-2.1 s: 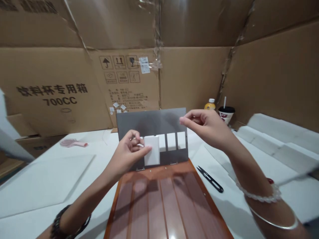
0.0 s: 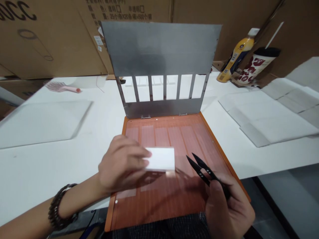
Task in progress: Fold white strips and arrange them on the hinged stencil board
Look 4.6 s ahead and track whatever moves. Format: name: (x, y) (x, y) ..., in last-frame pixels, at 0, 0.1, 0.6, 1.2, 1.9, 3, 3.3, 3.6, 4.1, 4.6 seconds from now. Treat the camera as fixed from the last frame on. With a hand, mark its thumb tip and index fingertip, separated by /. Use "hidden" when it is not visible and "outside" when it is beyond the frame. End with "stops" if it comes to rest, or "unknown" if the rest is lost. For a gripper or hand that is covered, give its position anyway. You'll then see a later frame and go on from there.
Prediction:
folded white strip: hidden (151, 145) (154, 156) (155, 157) (156, 158) (155, 154) (155, 155) (156, 155) (156, 156) (154, 152)
black thread snips: (207, 174) (204, 174) (191, 169) (190, 168) (191, 168) (191, 168) (191, 169) (190, 169) (189, 168) (197, 166)
right hand: (209, 179)/(205, 178) (207, 179)/(203, 178) (196, 174)/(190, 173) (194, 172)/(188, 172) (196, 173)/(190, 172) (196, 174)/(189, 173) (196, 175)/(188, 174) (195, 174)/(189, 174) (195, 174)/(188, 174) (201, 174)/(192, 172)

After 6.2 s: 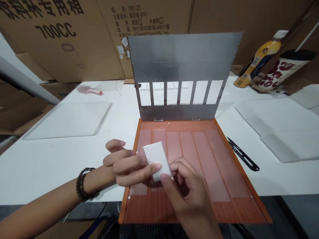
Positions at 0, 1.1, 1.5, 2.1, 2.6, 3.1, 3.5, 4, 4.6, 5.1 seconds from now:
folded white strip: (158, 161) hidden hidden hidden (206, 186) (189, 171) (177, 147) (166, 138) (144, 127) (147, 133)

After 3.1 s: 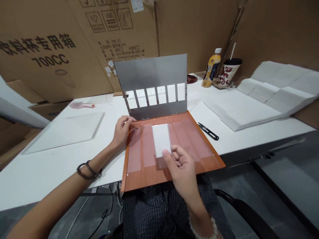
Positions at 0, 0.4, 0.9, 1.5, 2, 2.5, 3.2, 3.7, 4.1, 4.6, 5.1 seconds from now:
folded white strip: (161, 139) (154, 128) (145, 123) (131, 122) (134, 125) (134, 126) (134, 128) (133, 128) (134, 128) (134, 128) (144, 109)
left hand: (131, 120)/(135, 122) (130, 116)/(144, 115) (125, 94)/(153, 99) (132, 72)/(150, 68) (140, 70)/(162, 69) (141, 70)/(161, 71) (154, 74)/(175, 76) (160, 86)/(175, 87) (162, 92)/(170, 92) (162, 95)/(172, 95) (144, 111)/(144, 109)
right hand: (164, 151)/(165, 159) (156, 137)/(156, 143) (152, 130)/(155, 136) (134, 124)/(140, 130) (137, 128)/(144, 133) (137, 128)/(144, 134) (138, 131)/(142, 136) (137, 131)/(142, 136) (137, 131)/(143, 135) (138, 131)/(143, 135) (149, 105)/(153, 110)

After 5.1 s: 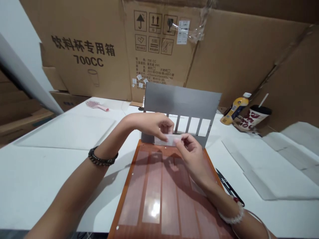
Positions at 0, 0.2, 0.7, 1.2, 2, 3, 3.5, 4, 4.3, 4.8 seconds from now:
folded white strip: (168, 140) (175, 148) (173, 148) (172, 149) (171, 150) (183, 121) (182, 123) (182, 131) (184, 132) (184, 129)
left hand: (168, 143)/(167, 140) (172, 150)/(168, 146) (171, 149)/(168, 147) (172, 151)/(168, 149) (172, 153)/(167, 150) (179, 116)/(176, 119) (170, 101)/(171, 99) (177, 133)/(179, 121) (179, 140)/(177, 133) (181, 141)/(179, 134)
right hand: (176, 139)/(177, 144) (176, 137)/(176, 142) (173, 138)/(173, 142) (173, 138)/(172, 142) (172, 139)/(174, 145) (190, 129)/(188, 135) (186, 131)/(186, 135) (192, 129)/(190, 134) (199, 128)/(190, 135) (188, 131)/(186, 139)

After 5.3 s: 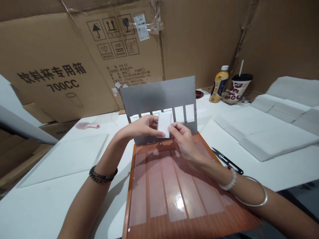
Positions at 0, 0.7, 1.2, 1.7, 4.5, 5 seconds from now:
folded white strip: (164, 125) (182, 104) hidden hidden hidden hidden
left hand: (166, 138)/(171, 129) (162, 120)/(158, 120) unknown
right hand: (168, 125)/(171, 133) (183, 107)/(185, 112) (215, 92)/(212, 96) (214, 109)/(211, 108) unknown

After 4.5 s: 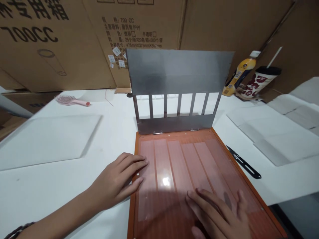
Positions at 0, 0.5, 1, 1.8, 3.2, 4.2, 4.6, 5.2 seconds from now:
left hand: (140, 175)/(149, 164) (141, 175)/(149, 164) (141, 175)/(150, 165) (140, 174)/(149, 165) (141, 174)/(149, 165) (140, 175)/(149, 164) (141, 175)/(150, 164) (158, 62)/(144, 41)

